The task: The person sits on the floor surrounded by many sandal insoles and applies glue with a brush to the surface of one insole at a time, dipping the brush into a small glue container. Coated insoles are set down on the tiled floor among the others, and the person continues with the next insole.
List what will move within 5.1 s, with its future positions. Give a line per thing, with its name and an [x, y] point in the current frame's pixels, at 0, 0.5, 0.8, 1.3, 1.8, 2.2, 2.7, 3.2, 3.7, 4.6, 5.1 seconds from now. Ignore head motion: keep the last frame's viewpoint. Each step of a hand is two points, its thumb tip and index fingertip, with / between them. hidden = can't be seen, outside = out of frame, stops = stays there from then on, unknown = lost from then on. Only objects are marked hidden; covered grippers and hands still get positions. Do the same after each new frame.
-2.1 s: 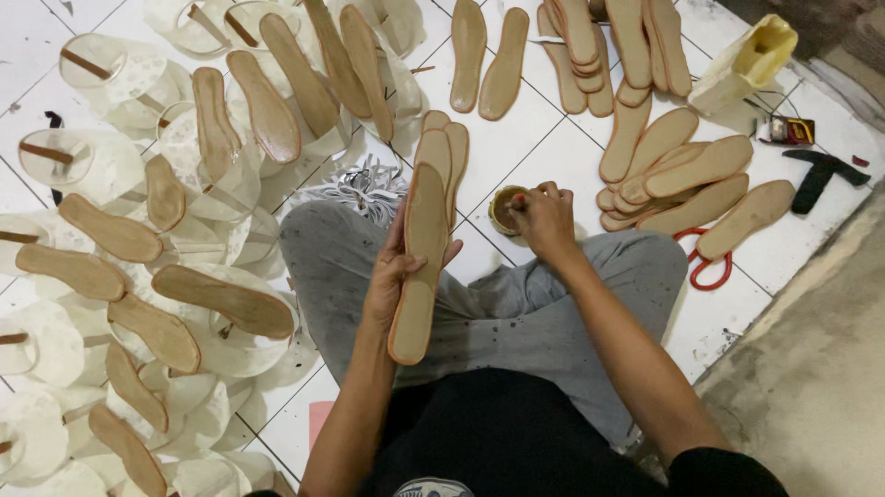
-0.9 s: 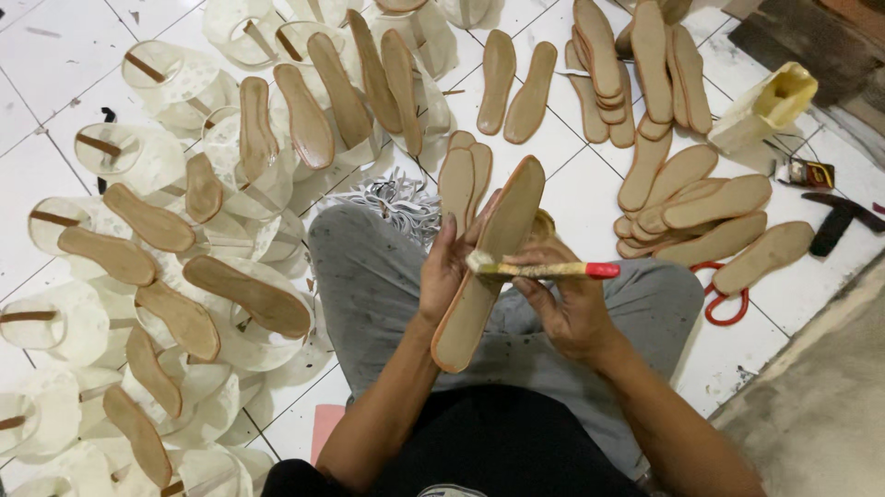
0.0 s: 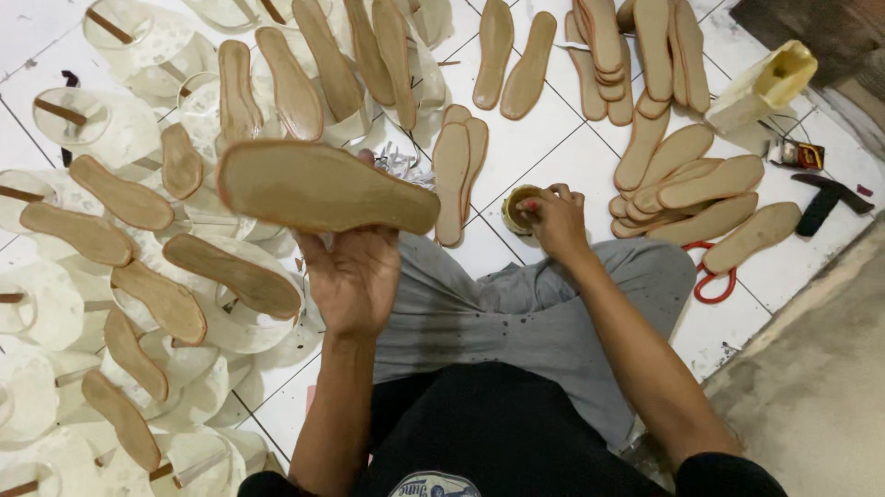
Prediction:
glue brush with red-tipped handle: [527, 206] [591, 201] [623, 169] [535, 255] [508, 324] [483, 308] [590, 222] [626, 220] [629, 217] [629, 217] [613, 221]
tan insole with orange edge: [328, 188] [448, 254] [478, 266] [480, 238] [442, 224] [431, 200] [430, 213] [442, 197] [274, 155] [207, 136] [207, 136]
tan insole with orange edge: [451, 182] [451, 182] [451, 182] [451, 182] [451, 182] [451, 182] [451, 182] [451, 182] [451, 182] [451, 182] [454, 163]
left hand: [294, 232]/[334, 169] [404, 243]/[449, 205] [446, 268]/[496, 211] [429, 213]/[491, 189] [412, 209]/[440, 173] [396, 192]/[433, 164] [401, 202]/[431, 188] [395, 199]/[426, 177] [232, 178]/[254, 152] [479, 194]/[469, 160] [461, 196]/[452, 166]
right hand: [527, 216]/[526, 205] [573, 208]/[570, 204] [597, 172]/[594, 161] [505, 263]/[501, 246] [490, 317]/[474, 302] [467, 308]/[462, 287] [573, 230]/[567, 220] [624, 222]/[616, 211] [626, 218]/[618, 205] [624, 218]/[618, 208] [610, 220]/[601, 217]

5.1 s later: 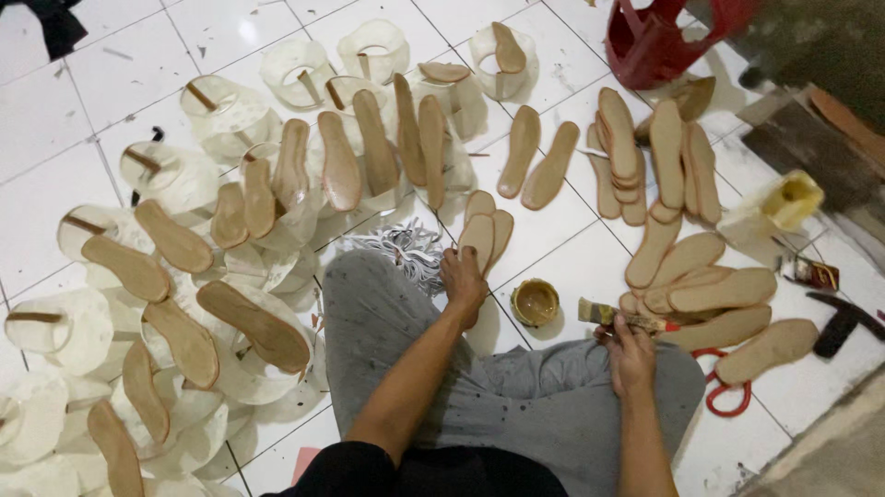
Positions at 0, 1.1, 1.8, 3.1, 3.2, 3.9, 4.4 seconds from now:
glue brush with red-tipped handle: [625, 319] [611, 304] [588, 243] [618, 277] [624, 282] [526, 348] [571, 327]
tan insole with orange edge: [474, 248] [473, 303] [475, 308] [479, 341] [485, 342] [490, 315] [449, 293]
left hand: [477, 276]/[473, 247] [464, 291]/[460, 269] [471, 293]/[473, 271] [463, 318]/[477, 282] [468, 318]/[486, 281] [451, 271]/[498, 248] [429, 272]/[464, 260]
right hand: [622, 318]/[613, 314] [608, 299]/[600, 294] [574, 248]/[578, 244] [588, 286]/[587, 276] [597, 286]/[595, 276] [499, 355]/[494, 334] [541, 332]/[535, 321]

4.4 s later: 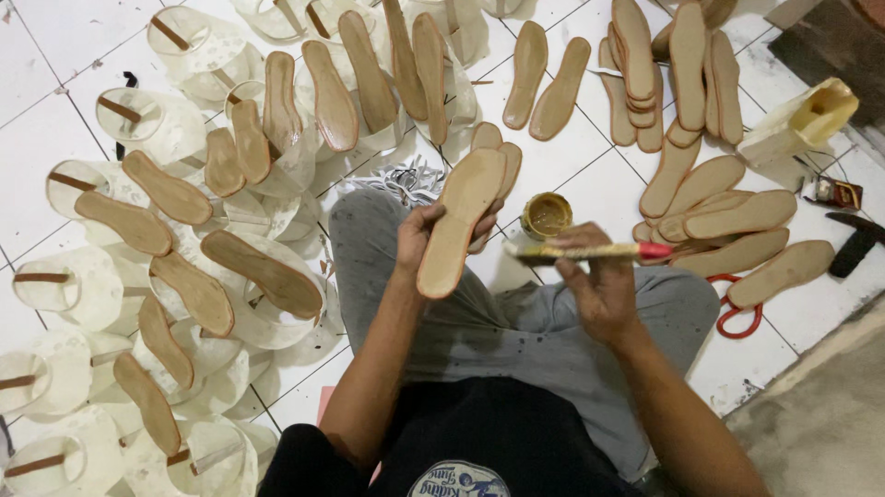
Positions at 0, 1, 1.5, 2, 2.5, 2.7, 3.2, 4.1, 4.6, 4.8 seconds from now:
glue brush with red-tipped handle: [588, 253] [572, 239] [655, 215] [654, 227] [623, 226] [580, 255] [491, 357] [587, 251] [597, 208] [594, 194]
tan insole with orange edge: [460, 224] [400, 217] [391, 239] [469, 278] [492, 299] [492, 284] [461, 267] [369, 191] [216, 270] [108, 270]
left hand: [436, 207]/[472, 194] [362, 201]/[408, 175] [378, 220]/[415, 193] [463, 250]/[491, 210] [490, 292]/[538, 225] [473, 239]/[527, 212] [451, 235]/[457, 200] [340, 173]/[337, 139] [161, 293]/[180, 266] [70, 276]/[82, 264]
right hand: [556, 261]/[550, 250] [571, 241]/[574, 231] [633, 213]/[628, 200] [632, 228]/[625, 214] [594, 228]/[588, 217] [552, 260]/[549, 245] [490, 355]/[480, 336] [560, 261]/[553, 246] [592, 210]/[578, 212] [586, 194]/[573, 193]

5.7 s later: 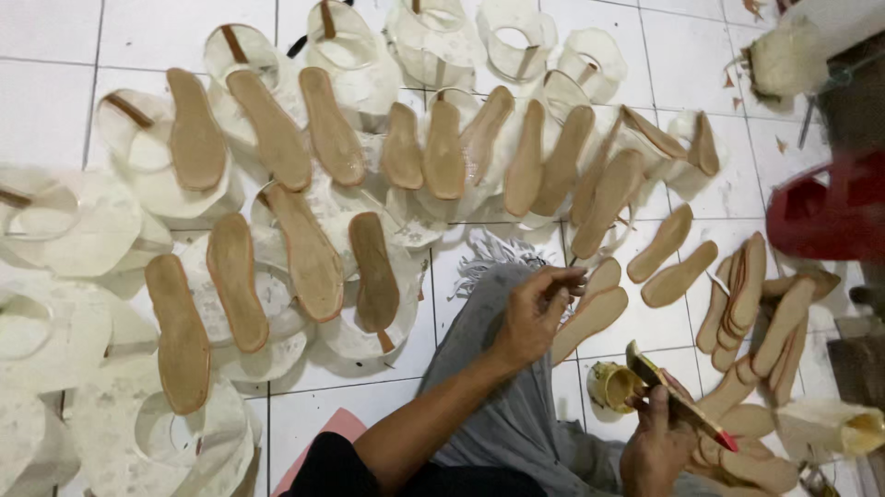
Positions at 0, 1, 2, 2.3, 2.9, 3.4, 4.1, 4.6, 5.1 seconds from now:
glue brush with red-tipped handle: [679, 398] [639, 377] [640, 355] [644, 376] [638, 388] [663, 418] [658, 391] [654, 421] [668, 421]
small round glue container: [614, 387] [605, 376] [602, 364] [614, 378] [613, 388] [652, 404] [634, 387] stops
tan insole with orange edge: [589, 322] [589, 322] [589, 322] [589, 322] [589, 322] [589, 322] [589, 322] [585, 314] [591, 348]
left hand: [561, 291]/[574, 276] [541, 270]/[552, 247] [346, 408]/[340, 374] [407, 339]/[410, 312] [476, 305]/[482, 287] [464, 296]/[468, 272] [480, 296]/[487, 276] [565, 328]/[562, 306] [592, 355]/[594, 308]
right hand: [664, 393]/[664, 377] [572, 387]/[651, 376] [575, 361]/[650, 348] [587, 377]/[660, 373] [578, 385]/[659, 392] [609, 397]/[697, 427] [596, 377]/[680, 393] [647, 415]/[652, 409] [654, 406]/[649, 398]

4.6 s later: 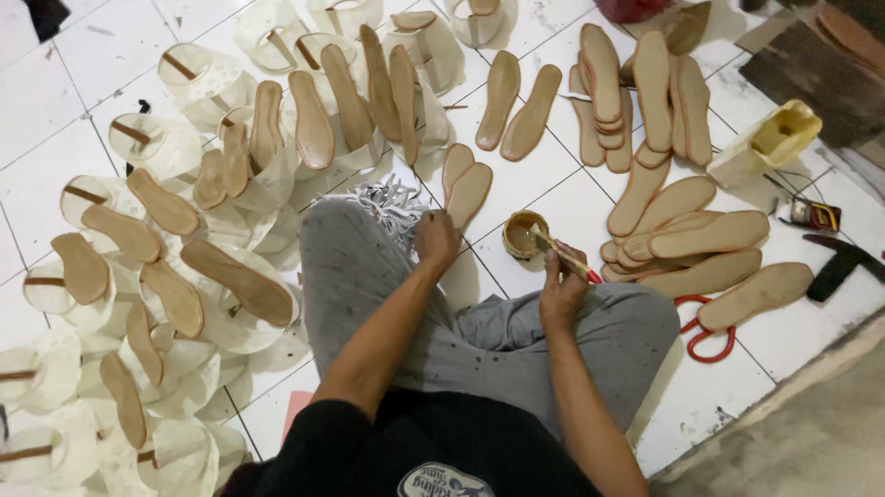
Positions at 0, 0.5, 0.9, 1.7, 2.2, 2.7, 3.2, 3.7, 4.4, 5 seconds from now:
glue brush with red-tipped handle: [564, 254] [592, 246] [536, 235] [559, 242] [480, 293] [580, 224] [608, 259] [605, 270] [599, 265] [556, 221]
tan insole with orange edge: [463, 204] [449, 229] [364, 282] [436, 274] [442, 248] [412, 155] [408, 138] [410, 142] [379, 208] [372, 303]
left hand: [460, 227]/[447, 212] [452, 234]/[444, 195] [322, 309]/[343, 246] [411, 264]/[444, 210] [409, 232]/[442, 183] [383, 246]/[409, 210] [395, 174]/[393, 146] [419, 143]/[406, 130] [358, 167]/[330, 128] [353, 293]/[382, 243]
right hand: [553, 253]/[558, 245] [570, 241]/[568, 238] [532, 239]/[540, 232] [526, 248]/[526, 233] [452, 303]/[445, 286] [554, 225]/[553, 219] [590, 261]/[587, 259] [590, 271]/[587, 271] [583, 263]/[581, 267] [544, 233]/[543, 224]

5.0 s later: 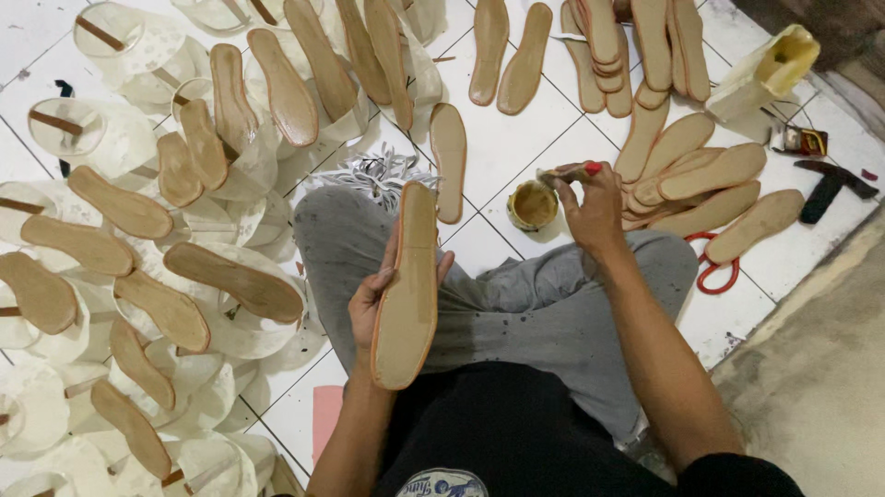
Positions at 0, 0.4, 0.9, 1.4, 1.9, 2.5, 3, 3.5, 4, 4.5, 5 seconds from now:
glue brush with red-tipped handle: [570, 173] [622, 191] [539, 241] [510, 327] [503, 346] [510, 232] [543, 222] [532, 191] [591, 181] [552, 151] [537, 175]
tan insole with orange edge: [407, 284] [480, 267] [485, 252] [440, 207] [433, 197] [454, 216] [477, 233] [473, 199] [8, 346] [2, 358] outside
left hand: [386, 277]/[403, 218] [460, 259]/[487, 197] [445, 211]/[500, 184] [425, 204]/[436, 160] [406, 184]/[414, 131] [433, 211]/[452, 153] [453, 198]/[483, 170] [461, 243]/[462, 215] [63, 373]/[33, 358] [4, 373]/outside [145, 341]/[95, 323]
right hand: [559, 186]/[556, 177] [595, 201]/[588, 193] [514, 255]/[508, 239] [489, 339]/[482, 324] [473, 343]/[473, 329] [490, 233]/[488, 217] [552, 230]/[524, 209] [538, 192]/[518, 187] [590, 179]/[568, 170] [560, 152]/[544, 153] [540, 173]/[524, 171]

